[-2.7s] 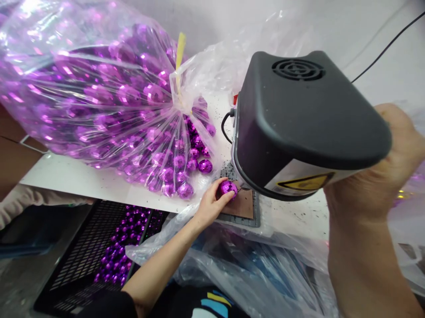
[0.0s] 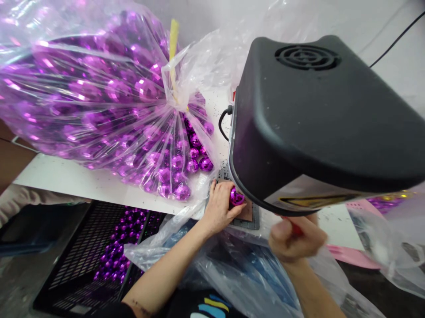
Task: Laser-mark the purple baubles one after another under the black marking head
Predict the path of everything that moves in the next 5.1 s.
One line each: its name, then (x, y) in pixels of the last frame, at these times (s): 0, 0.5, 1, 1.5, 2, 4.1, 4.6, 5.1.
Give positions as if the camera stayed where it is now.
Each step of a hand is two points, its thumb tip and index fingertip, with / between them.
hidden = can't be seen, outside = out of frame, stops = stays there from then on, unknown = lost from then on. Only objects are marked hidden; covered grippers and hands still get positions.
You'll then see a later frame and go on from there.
purple faceted bauble: (237, 196) (236, 200) (223, 253) hidden hidden hidden hidden hidden
purple faceted bauble: (207, 164) (207, 164) (207, 165) (210, 184) (230, 193) (237, 196) (236, 199) (224, 254)
red machine lever handle: hidden outside (418, 138) (410, 126) (409, 123) (299, 232) hidden hidden
left hand: (244, 206)/(241, 188) (241, 209)/(242, 192) (207, 172)/(212, 160) (205, 180)/(210, 171) (236, 201)/(232, 187) (245, 205)/(242, 188) (241, 206)/(239, 188) (203, 174)/(207, 167)

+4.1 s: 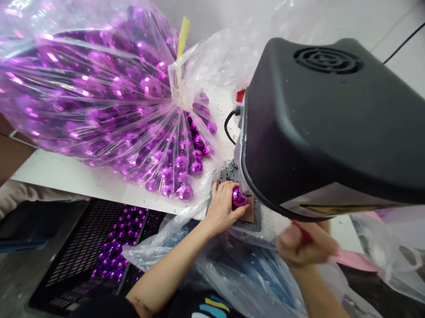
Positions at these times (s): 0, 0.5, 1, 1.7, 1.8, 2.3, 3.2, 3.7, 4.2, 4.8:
purple faceted bauble: (240, 197) (238, 200) (225, 255) hidden hidden hidden hidden hidden hidden hidden
purple faceted bauble: (197, 167) (197, 167) (202, 170) (210, 174) (213, 183) (224, 195) (217, 193) (97, 203) hidden hidden
purple faceted bauble: hidden hidden hidden hidden hidden (199, 162) (199, 162) (199, 162) (205, 176) (214, 199)
left hand: (247, 206)/(244, 189) (243, 208)/(242, 189) (206, 174)/(210, 167) (215, 178)/(211, 162) (212, 181)/(213, 169) (227, 200)/(224, 184) (226, 202)/(216, 181) (113, 203)/(98, 193) (200, 166)/(205, 162) (210, 191)/(217, 176)
right hand: (285, 219)/(284, 215) outside/(370, 158) (407, 121)/(358, 136) (404, 118)/(357, 133) (408, 117)/(358, 135) (424, 114)/(359, 134) unknown

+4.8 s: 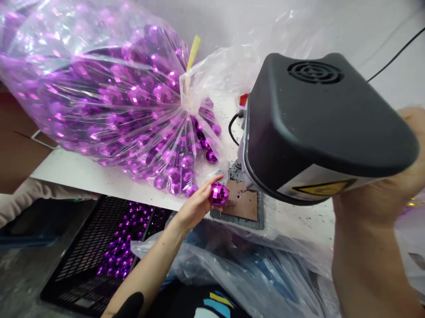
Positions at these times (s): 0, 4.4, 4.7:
purple faceted bauble: (219, 195) (224, 248) hidden
left hand: (215, 188)/(221, 175) (219, 171)/(222, 168) unknown

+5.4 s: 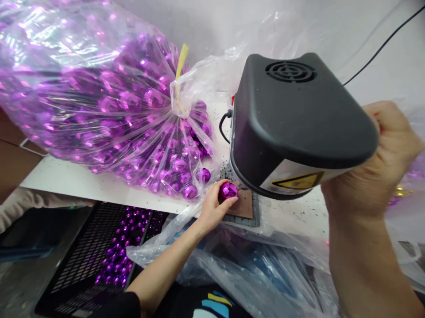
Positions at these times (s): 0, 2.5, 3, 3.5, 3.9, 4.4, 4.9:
purple faceted bauble: (228, 193) (232, 201) (238, 199) (239, 255) hidden hidden hidden
purple faceted bauble: (204, 176) (204, 176) (204, 176) (204, 175) (203, 182) (217, 190) (235, 194)
left hand: (235, 196)/(229, 182) (244, 201)/(241, 188) (244, 207)/(241, 188) (206, 178)/(209, 173) (197, 176)/(200, 166) (220, 186)/(221, 185) (241, 202)/(238, 186)
right hand: (342, 111)/(326, 130) (288, 213)/(292, 222) unknown

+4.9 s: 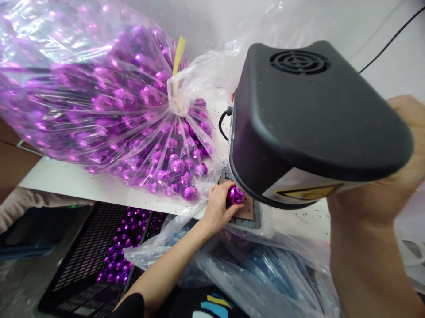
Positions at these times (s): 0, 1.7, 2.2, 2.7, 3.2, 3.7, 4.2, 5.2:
purple faceted bauble: (235, 195) (239, 195) (238, 196) (220, 253) hidden hidden hidden hidden
purple faceted bauble: (201, 170) (201, 170) (201, 170) (197, 170) (211, 177) (218, 189) (227, 192) (238, 194)
red machine lever handle: hidden (319, 237) (337, 220) (363, 193) (408, 148) (400, 130) (395, 123) (397, 123)
left hand: (241, 203)/(238, 187) (246, 202)/(241, 187) (244, 203)/(239, 185) (213, 184)/(219, 177) (217, 183)/(214, 163) (218, 192)/(221, 182) (230, 193)/(230, 184) (245, 201)/(242, 190)
right hand: (367, 103)/(338, 133) (293, 224)/(290, 221) unknown

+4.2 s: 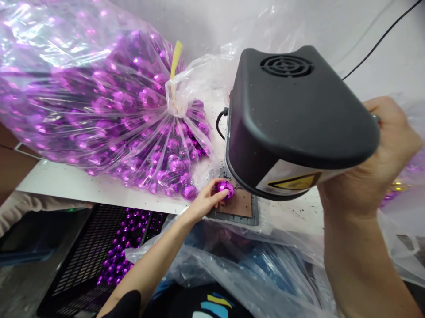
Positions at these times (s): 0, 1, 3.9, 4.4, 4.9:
purple faceted bauble: (226, 190) (236, 193) (221, 235) hidden hidden
clear plastic bag of purple baubles: (102, 101) (102, 101) (83, 101) (84, 89) (73, 94)
left hand: (229, 191)/(228, 183) (243, 199)/(241, 188) (195, 190)/(191, 180) (166, 174)/(164, 166) (208, 174)/(217, 168)

